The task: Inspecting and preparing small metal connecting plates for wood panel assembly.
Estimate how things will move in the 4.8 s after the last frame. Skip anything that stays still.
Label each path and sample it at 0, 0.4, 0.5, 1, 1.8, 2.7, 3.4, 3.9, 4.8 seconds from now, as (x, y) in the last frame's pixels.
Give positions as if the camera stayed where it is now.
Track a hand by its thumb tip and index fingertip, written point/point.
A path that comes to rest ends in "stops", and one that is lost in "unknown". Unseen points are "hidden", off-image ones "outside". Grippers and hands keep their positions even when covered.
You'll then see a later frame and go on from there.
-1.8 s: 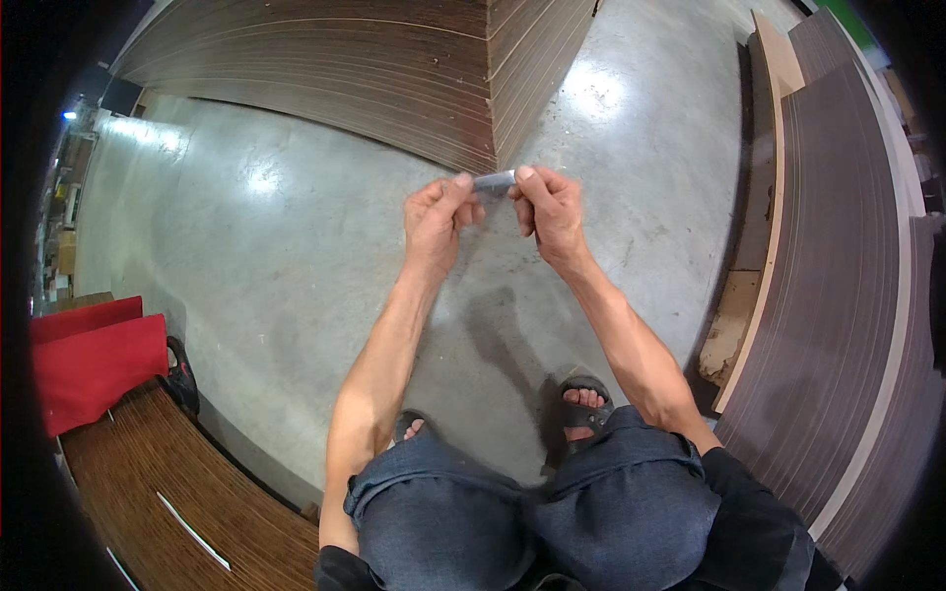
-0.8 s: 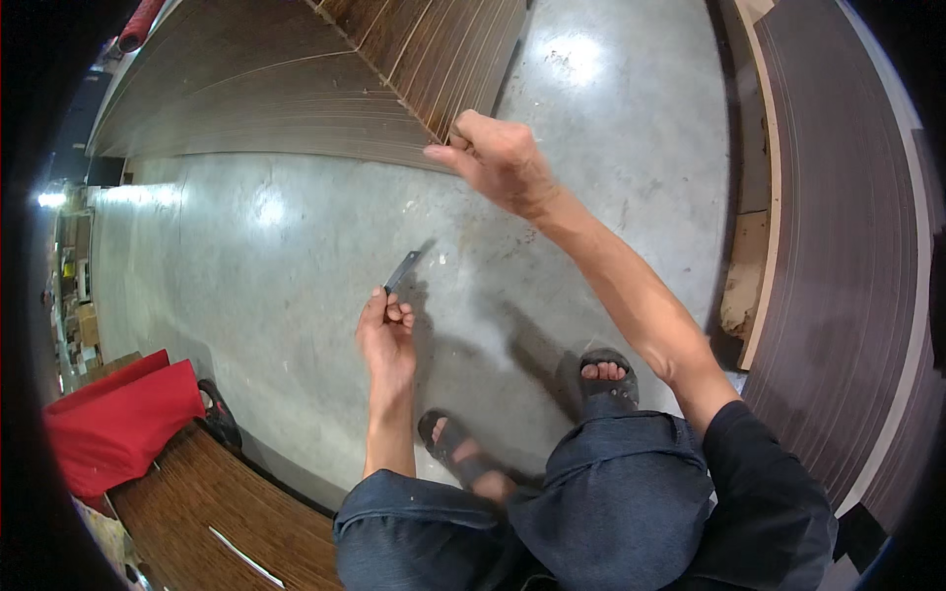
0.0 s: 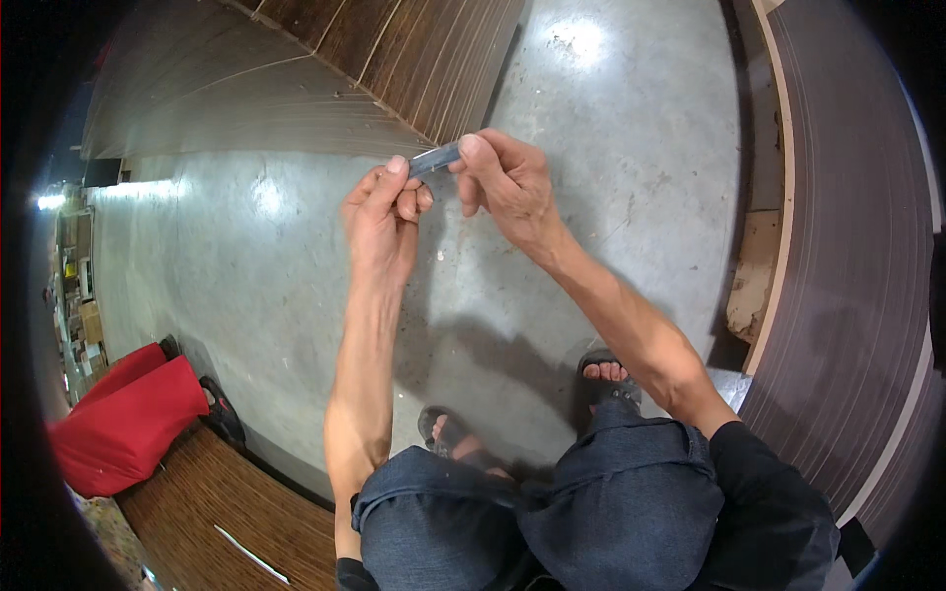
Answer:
thin grey metal blade: (435, 158) (425, 163) (430, 163) (437, 166) (447, 173) (460, 178) (457, 181) (449, 193) (437, 300)
left hand: (396, 161)/(403, 181) (389, 161)/(393, 190) (395, 159)/(396, 186) (402, 163)/(406, 184) (415, 182)/(422, 202) (430, 178)/(433, 198) (431, 183)/(435, 201) (434, 211)/(447, 226) (422, 320)/(433, 338)
right hand: (466, 140)/(459, 175) (461, 143)/(457, 183) (462, 143)/(456, 181) (467, 145)/(461, 184) (470, 147)/(468, 182) (484, 157)/(479, 190) (485, 164)/(481, 194) (474, 160)/(474, 194) (457, 197)/(483, 199)

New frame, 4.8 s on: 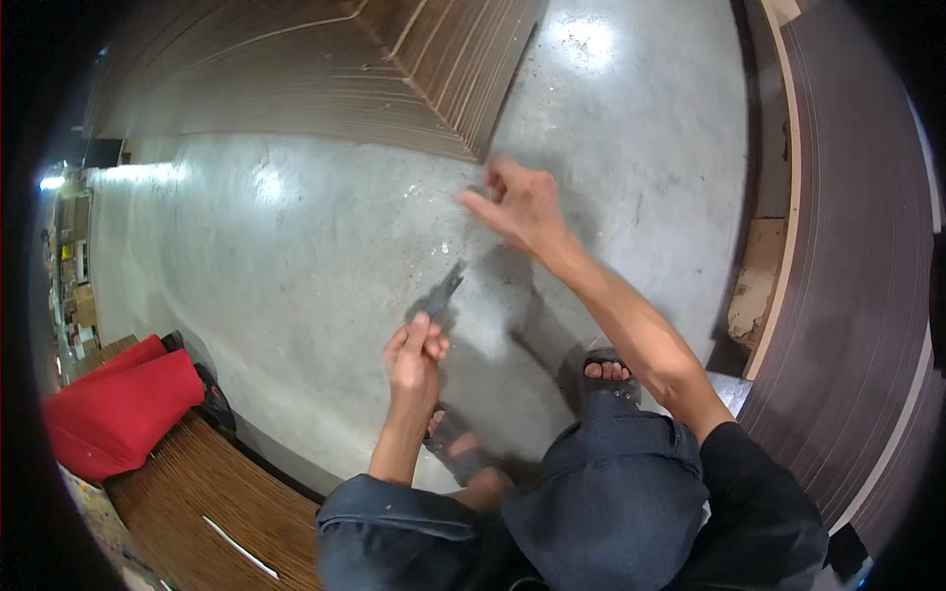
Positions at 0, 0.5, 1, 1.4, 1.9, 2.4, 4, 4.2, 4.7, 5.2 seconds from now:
thin grey metal blade: (440, 293) (456, 368) (451, 372) (456, 373) (460, 373) (459, 375) (456, 357) (462, 359) (465, 358) (470, 351)
left hand: (424, 313)/(434, 331) (438, 379)/(448, 395) (431, 384)/(439, 400) (435, 385)/(444, 400) (439, 385)/(444, 398) (444, 387)/(447, 398) (434, 369)/(441, 381) (442, 363)/(447, 376) (451, 362)/(454, 375) (452, 361)/(457, 373)
right hand: (467, 188)/(493, 191) (488, 130)/(528, 75) (495, 176)/(513, 151) (475, 144)/(497, 139) unknown

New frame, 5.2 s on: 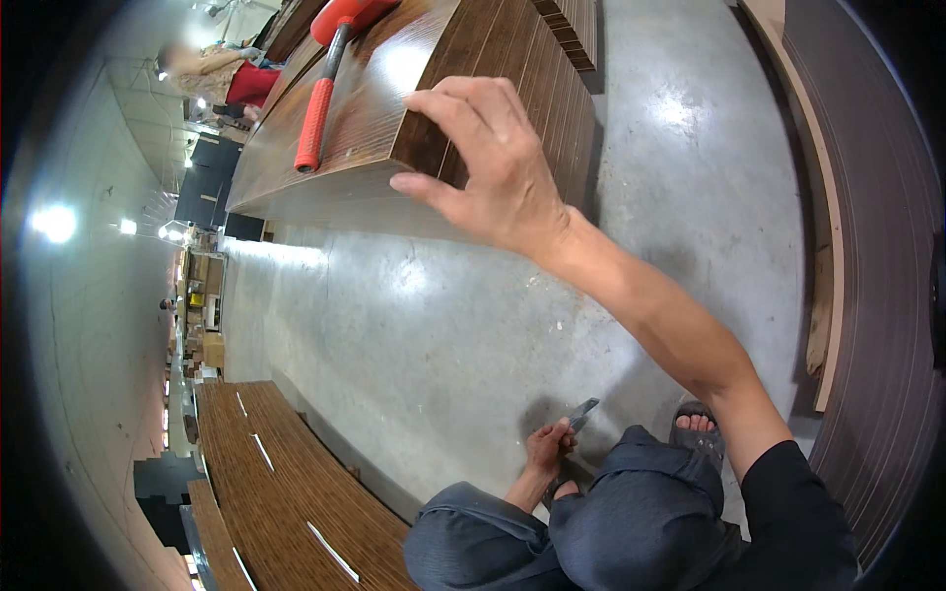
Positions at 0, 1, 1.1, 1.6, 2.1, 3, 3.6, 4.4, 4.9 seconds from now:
thin grey metal blade: (581, 412) (541, 344) (535, 318) (557, 306) (510, 332) (615, 234) (622, 246) (558, 271) (543, 260)
left hand: (565, 419)/(568, 430) (524, 361)/(532, 373) (513, 336)/(524, 349) (535, 323)/(547, 337) (492, 343)/(496, 360) (587, 254)/(602, 275) (251, 151)/(243, 129) (292, 151)/(308, 128) (289, 151)/(306, 128)
right hand: (407, 187)/(417, 97) (567, 276)/(570, 289) (563, 292)/(566, 310) (562, 300)/(568, 327) (554, 242)/(569, 228) (601, 250)/(603, 246) (632, 243)/(645, 239) (557, 270)/(563, 267) (547, 260)/(549, 257)

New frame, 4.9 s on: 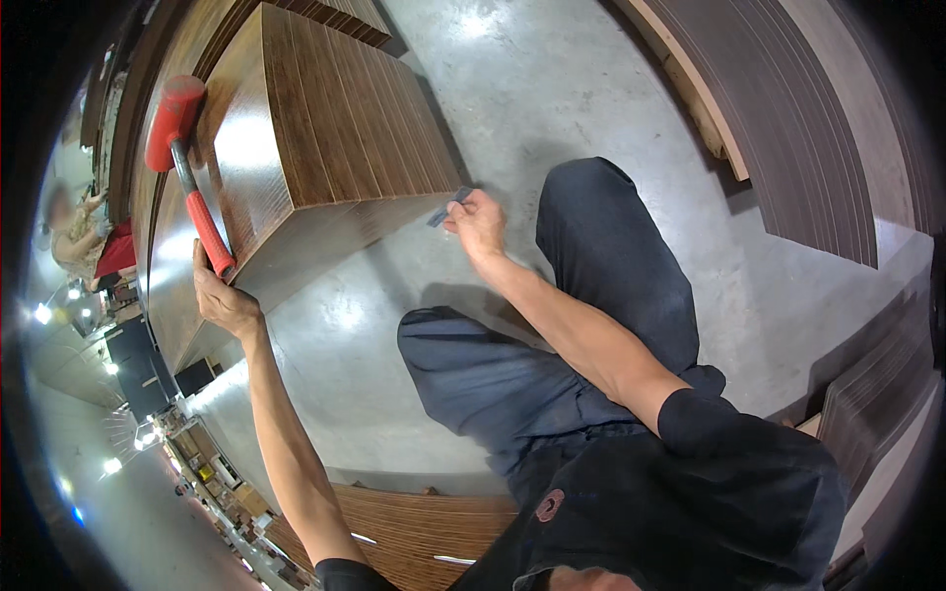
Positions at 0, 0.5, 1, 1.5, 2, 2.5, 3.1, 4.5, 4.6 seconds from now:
thin grey metal blade: (449, 207) (447, 202) (446, 204) (442, 203) (445, 201) (432, 205) (440, 214) (480, 212) (480, 215)
right hand: (452, 205)/(452, 202) (449, 200)/(452, 202) (448, 204)/(452, 208) (445, 201)/(449, 205) (446, 199)/(451, 204) (436, 200)/(442, 208) (446, 206)/(448, 212) (477, 209)/(480, 210) (483, 209)/(486, 207)

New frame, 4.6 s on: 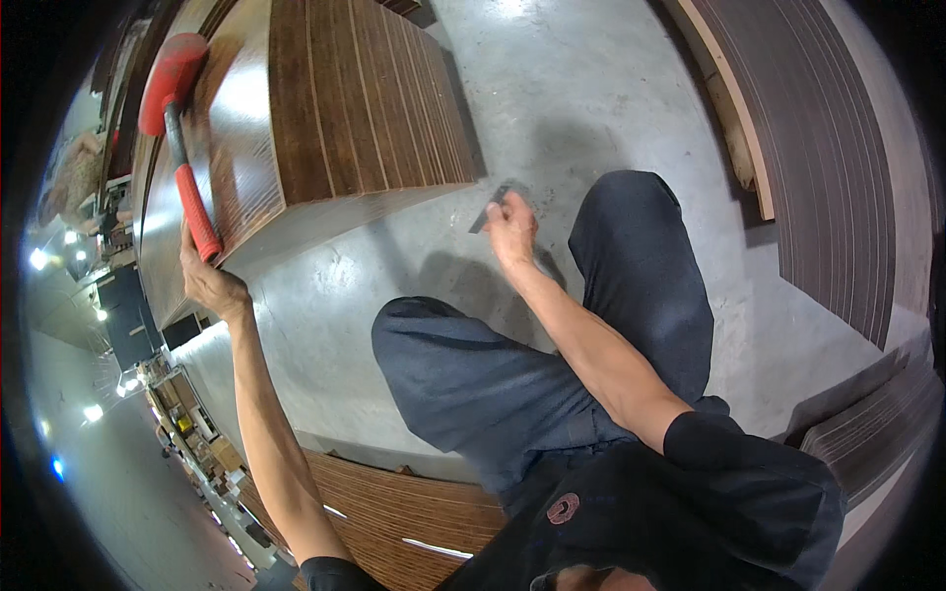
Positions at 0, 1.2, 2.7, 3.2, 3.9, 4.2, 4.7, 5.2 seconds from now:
thin grey metal blade: (489, 208) (475, 200) (470, 202) (434, 193) (458, 178) (443, 178) stops
left hand: (186, 249)/(188, 217) (184, 254)/(187, 218) (188, 251)/(190, 218) (190, 246)/(194, 214) (341, 256)/(352, 241) (404, 204)/(420, 194) (418, 196)/(427, 191) (416, 195)/(429, 193)
right hand: (494, 203)/(497, 200) (479, 192)/(478, 169) (476, 191)/(484, 187) (441, 183)/(444, 179) (470, 170)/(473, 172) (458, 169)/(463, 169) (450, 176)/(457, 170) (448, 175)/(450, 171)

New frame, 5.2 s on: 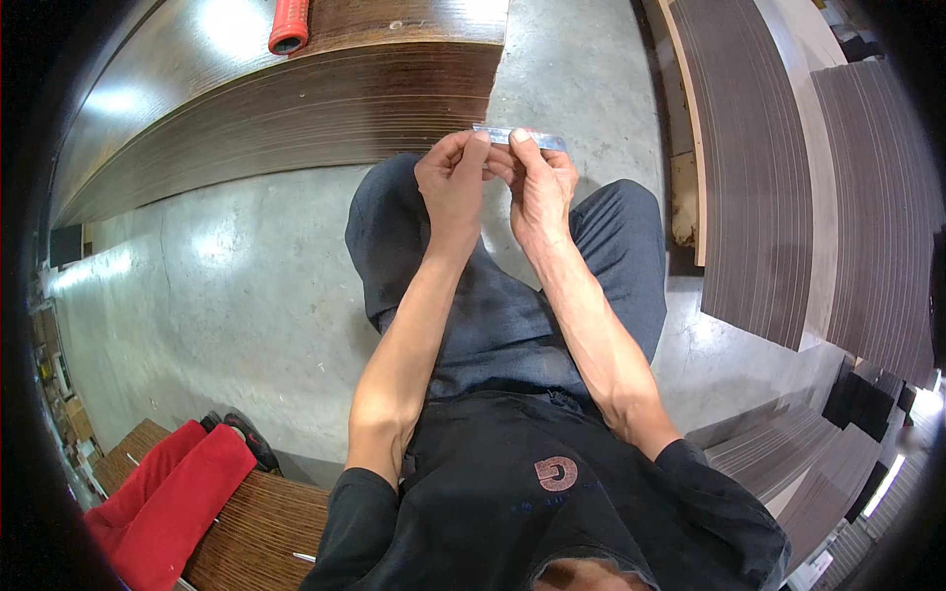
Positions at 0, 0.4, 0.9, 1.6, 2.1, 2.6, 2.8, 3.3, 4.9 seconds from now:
thin grey metal blade: (519, 137) (506, 146) (491, 161) (501, 148) (515, 132) (519, 130) (523, 128) (524, 127) (483, 172)
left hand: (480, 135)/(491, 140) (470, 143)/(480, 148) (487, 160)/(486, 161) (467, 146)/(476, 151) (474, 130)/(485, 139) (477, 127)/(490, 136) (478, 127)/(491, 136) (478, 126)/(492, 135) (452, 163)/(458, 174)
right hand: (524, 132)/(516, 131) (521, 151)/(524, 148) (496, 187)/(504, 164) (534, 142)/(529, 142) (511, 125)/(499, 142) (512, 122)/(493, 141) (512, 122)/(491, 142) (515, 120)/(490, 140) (493, 161)/(504, 137)

